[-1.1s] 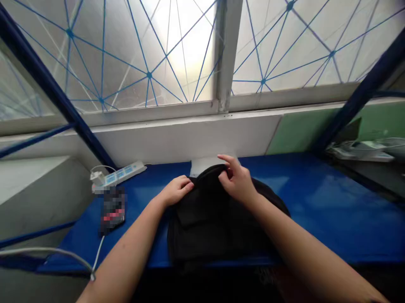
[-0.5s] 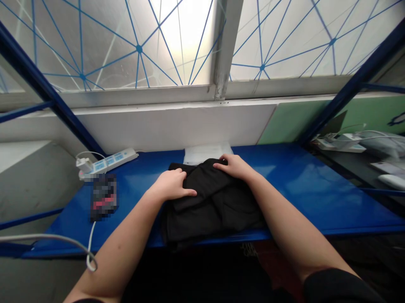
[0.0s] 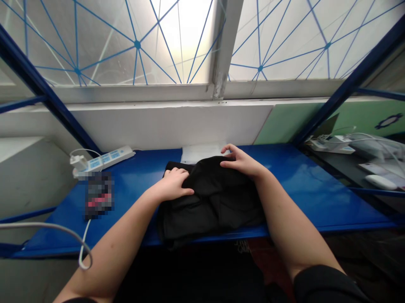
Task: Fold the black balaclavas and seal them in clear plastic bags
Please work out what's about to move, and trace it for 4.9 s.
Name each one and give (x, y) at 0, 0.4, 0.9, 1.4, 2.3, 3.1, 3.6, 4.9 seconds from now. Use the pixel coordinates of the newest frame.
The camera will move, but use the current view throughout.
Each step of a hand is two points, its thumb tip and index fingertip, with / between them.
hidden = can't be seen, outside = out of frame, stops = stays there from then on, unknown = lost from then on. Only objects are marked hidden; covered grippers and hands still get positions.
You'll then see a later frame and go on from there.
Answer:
black balaclava with white logo: (204, 194) (205, 190) (205, 198) (205, 191) (201, 192) (250, 192) (233, 178) (232, 171)
pile of black balaclavas: (215, 206) (215, 203) (217, 207) (217, 207) (217, 204) (266, 201) (244, 184) (246, 173)
stack of clear plastic bags: (204, 154) (204, 154) (204, 154) (204, 154) (204, 154) (204, 154) (189, 157) (182, 155)
left hand: (193, 191)/(191, 180) (184, 167)/(182, 166) (187, 174)/(183, 171) (173, 160)/(173, 158) (167, 157)/(168, 160) (166, 160)/(167, 162) (166, 160)/(165, 158) (179, 165)/(171, 155)
right hand: (221, 164)/(220, 157) (225, 161)/(225, 162) (235, 175)/(233, 174) (232, 160)/(232, 160) (196, 185)/(207, 177) (261, 183)/(250, 172) (220, 164)/(229, 155) (199, 158)/(202, 154)

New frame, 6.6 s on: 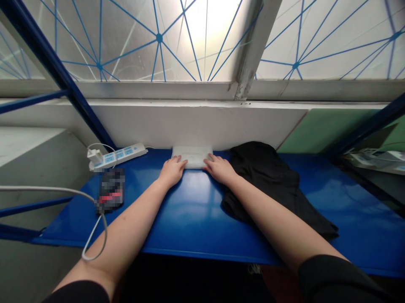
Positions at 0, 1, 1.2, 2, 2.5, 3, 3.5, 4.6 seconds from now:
stack of clear plastic bags: (193, 157) (196, 155) (196, 157) (195, 153) (195, 162) (195, 166) (196, 171) (198, 170)
left hand: (185, 166)/(187, 162) (184, 157)/(177, 144) (185, 157)/(182, 153) (183, 155)/(179, 149) (177, 160)/(178, 156) (180, 160)/(181, 155) (193, 175)/(194, 163) (197, 170)/(190, 158)
right hand: (204, 168)/(204, 161) (218, 153)/(214, 148) (217, 145)/(217, 139) (205, 159)/(205, 154) (211, 156)/(210, 154) (215, 165)/(209, 166) (198, 170)/(198, 158) unknown

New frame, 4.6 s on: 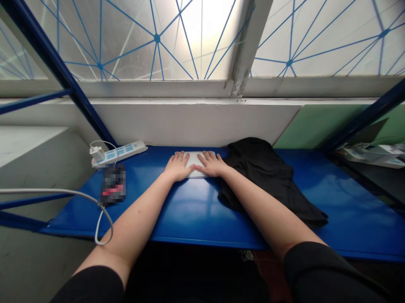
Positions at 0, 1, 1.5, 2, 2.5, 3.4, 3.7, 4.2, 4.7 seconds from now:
black balaclava with white logo: hidden hidden hidden hidden (246, 175) (211, 183) (212, 184) (212, 180) (206, 181)
stack of clear plastic bags: (196, 164) (195, 159) (197, 153) stops
left hand: (195, 165)/(189, 154) (197, 173)/(194, 160) (190, 164)/(189, 161) (188, 161)/(187, 161) (186, 160)/(189, 157) unknown

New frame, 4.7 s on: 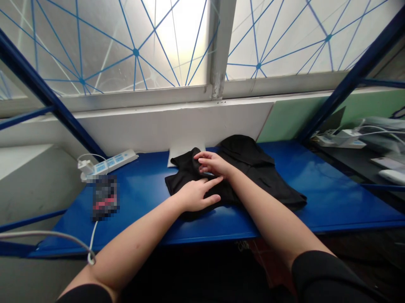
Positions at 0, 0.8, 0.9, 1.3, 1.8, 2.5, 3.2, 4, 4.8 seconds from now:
black balaclava with white logo: (196, 181) (199, 180) (199, 177) (189, 181) (193, 180) (193, 178) (194, 176) (192, 173) (190, 170)
left hand: (221, 198)/(222, 180) (216, 186)/(208, 184) (206, 182)/(201, 178) (181, 166)/(173, 172) (188, 170)/(185, 167) (189, 166)/(190, 161) (184, 169)/(185, 160) (185, 166)/(187, 157) (185, 165)/(185, 154)
right hand: (200, 161)/(198, 158) (218, 139)/(217, 147) (217, 140)/(212, 142) (194, 166)/(193, 163) (195, 163)/(202, 154) (197, 160)/(195, 160) (200, 165)/(196, 158) (204, 161)/(201, 157) (195, 164)/(192, 160)

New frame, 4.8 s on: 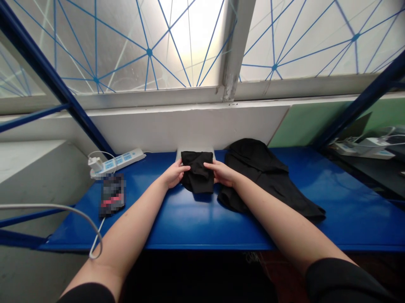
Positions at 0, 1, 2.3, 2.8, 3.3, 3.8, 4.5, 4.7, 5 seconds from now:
left hand: (192, 168)/(192, 156) (191, 169)/(191, 160) (191, 164)/(191, 159) (191, 164)/(188, 160) (184, 162)/(183, 154) (197, 168)/(196, 158) (207, 181)/(203, 163) (207, 181)/(203, 163) (207, 182)/(207, 165)
right hand: (203, 166)/(200, 162) (203, 171)/(199, 164) (201, 170)/(201, 161) (200, 170)/(200, 164) (199, 170)/(200, 165) (199, 170)/(199, 163) (226, 162)/(234, 159) (230, 162)/(232, 162) (232, 159)/(238, 158)

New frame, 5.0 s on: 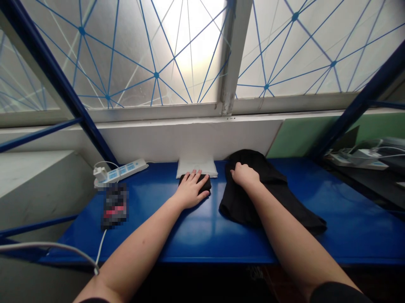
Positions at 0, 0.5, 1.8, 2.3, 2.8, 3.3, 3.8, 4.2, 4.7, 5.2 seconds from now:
black balaclava with white logo: (197, 183) (197, 183) hidden hidden hidden hidden (198, 189) (202, 197) (201, 184) (206, 180)
black balaclava: (248, 189) (248, 188) (222, 206) (206, 202) (209, 201) (262, 195) (270, 193) stops
left hand: (209, 192)/(209, 176) (209, 192)/(209, 176) (199, 193)/(206, 180) unknown
right hand: (232, 170)/(238, 168) (237, 168)/(241, 166) (204, 184)/(199, 178) (209, 172)/(211, 167) (216, 164)/(217, 170) (269, 161)/(280, 161) (196, 187)/(196, 180) (204, 200)/(196, 192) (199, 181)/(196, 174) (203, 170)/(203, 170)

